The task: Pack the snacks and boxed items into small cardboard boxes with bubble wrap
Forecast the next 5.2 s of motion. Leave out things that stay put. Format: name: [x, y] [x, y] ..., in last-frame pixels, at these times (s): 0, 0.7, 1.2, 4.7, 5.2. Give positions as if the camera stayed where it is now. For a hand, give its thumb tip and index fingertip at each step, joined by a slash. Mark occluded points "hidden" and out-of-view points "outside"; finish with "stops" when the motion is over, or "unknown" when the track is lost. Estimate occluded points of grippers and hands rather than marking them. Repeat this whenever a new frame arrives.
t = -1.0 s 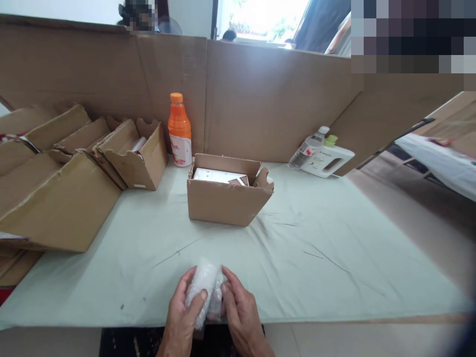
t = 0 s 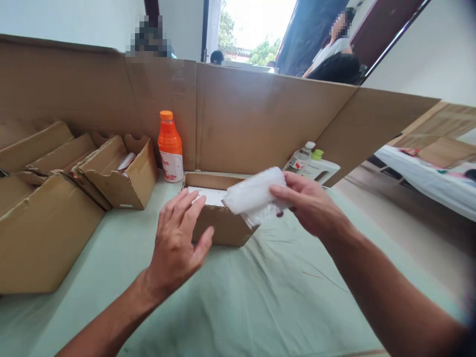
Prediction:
small cardboard box holding a white boxed item: [219, 216] [225, 216] [220, 214] [81, 228] [81, 228]
rolled bubble wrap: [257, 196] [246, 202] [98, 181] stops
left hand: [206, 227]/[206, 202] [201, 214]/[208, 206] [185, 222]/[175, 201] [141, 297]/[153, 285] unknown
right hand: [267, 188]/[262, 186] [250, 202]/[252, 202] [258, 226]/[257, 211] [174, 196]/[171, 196] [122, 155]/[124, 155]

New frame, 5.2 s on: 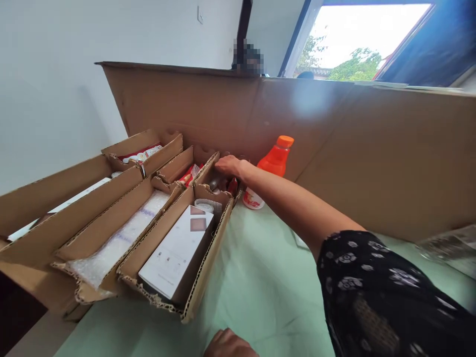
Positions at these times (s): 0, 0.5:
right hand: [216, 174]/[216, 175] [311, 159]/[314, 168]

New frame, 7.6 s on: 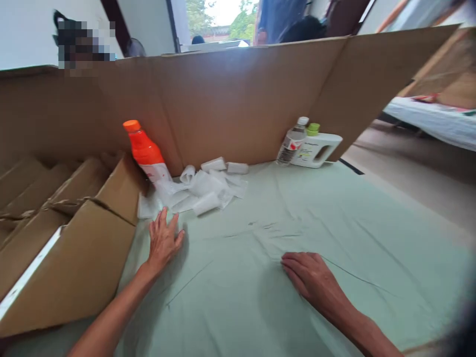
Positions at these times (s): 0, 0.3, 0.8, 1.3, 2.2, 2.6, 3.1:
small cardboard box holding a white boxed item: [63, 268] [63, 268] [63, 268] [63, 268] [47, 270] [88, 311] [87, 309]
folded bubble wrap piece: [206, 203] [206, 203] [185, 180] [176, 184] [170, 188] stops
left hand: [180, 228]/[177, 214] [180, 214]/[172, 202] [181, 219]/[178, 205] [173, 220]/[173, 210] outside/[57, 342] outside unknown
right hand: [288, 263]/[281, 263] [218, 220]/[213, 205] [190, 179]/[192, 175] [185, 185]/[184, 183] [78, 235]/[63, 232] outside [153, 314]/[161, 266]

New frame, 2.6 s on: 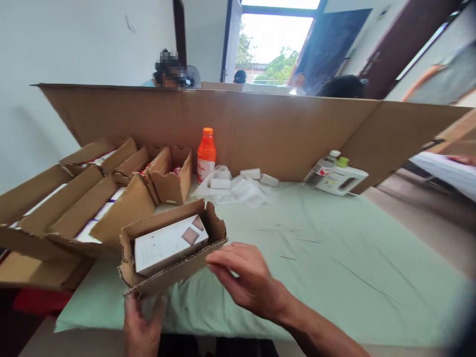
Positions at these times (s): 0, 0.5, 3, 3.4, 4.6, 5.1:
small cardboard box holding a white boxed item: [173, 248] [173, 247] [257, 220] stops
long bubble wrap strip: hidden hidden hidden [203, 270] [249, 279] [253, 284]
right hand: [214, 255]/[210, 256] [215, 264]/[219, 235] [296, 255]/[289, 247] [294, 290]/[292, 275] [265, 285]/[257, 279] [296, 271]/[297, 253]

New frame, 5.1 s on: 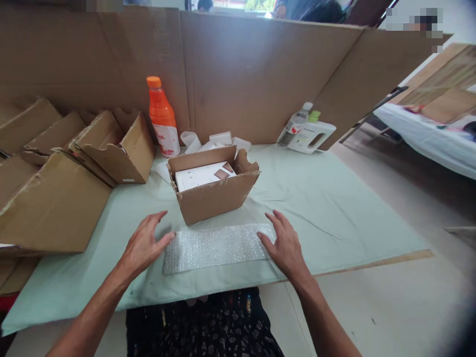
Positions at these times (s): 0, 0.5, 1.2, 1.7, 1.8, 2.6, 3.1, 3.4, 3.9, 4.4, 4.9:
long bubble wrap strip: [218, 247] [218, 247] [218, 245] [241, 279] [235, 282] [217, 247] [215, 248] [217, 254] [204, 273] [236, 235] [247, 159]
left hand: [175, 230]/[170, 211] [185, 218]/[172, 197] [173, 249]/[170, 239] [211, 225]/[222, 218] [213, 236]/[230, 222] [208, 286]/[209, 264] [206, 278]/[211, 263] [202, 261]/[203, 250] [201, 269]/[192, 248] [210, 252]/[207, 217] [190, 187]/[198, 179]
right hand: [259, 228]/[262, 211] [244, 212]/[245, 197] [263, 234]/[264, 228] [264, 320]/[256, 285] [256, 334]/[245, 319] [229, 278]/[222, 276] [228, 274]/[220, 268] [223, 275]/[218, 260] [217, 273]/[215, 260] [250, 226]/[248, 218] [259, 155]/[259, 155]

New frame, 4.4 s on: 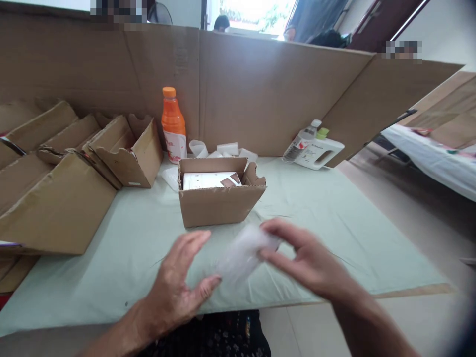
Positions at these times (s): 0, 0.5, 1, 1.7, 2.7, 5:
small cardboard box holding a white boxed item: [219, 193] [221, 192] [221, 193] [214, 196] [316, 199] hidden
long bubble wrap strip: [242, 254] [254, 173] [247, 184] [245, 181] [245, 181] hidden
left hand: [213, 270]/[213, 232] [196, 198]/[205, 190] [197, 199]/[205, 192] [191, 209]/[179, 191] [300, 194]/[294, 183] [161, 221]/[164, 213]
right hand: [257, 245]/[255, 236] [268, 170]/[268, 170] [252, 179]/[251, 183] [248, 211]/[251, 191] [354, 222]/[354, 217] [233, 193]/[231, 185]

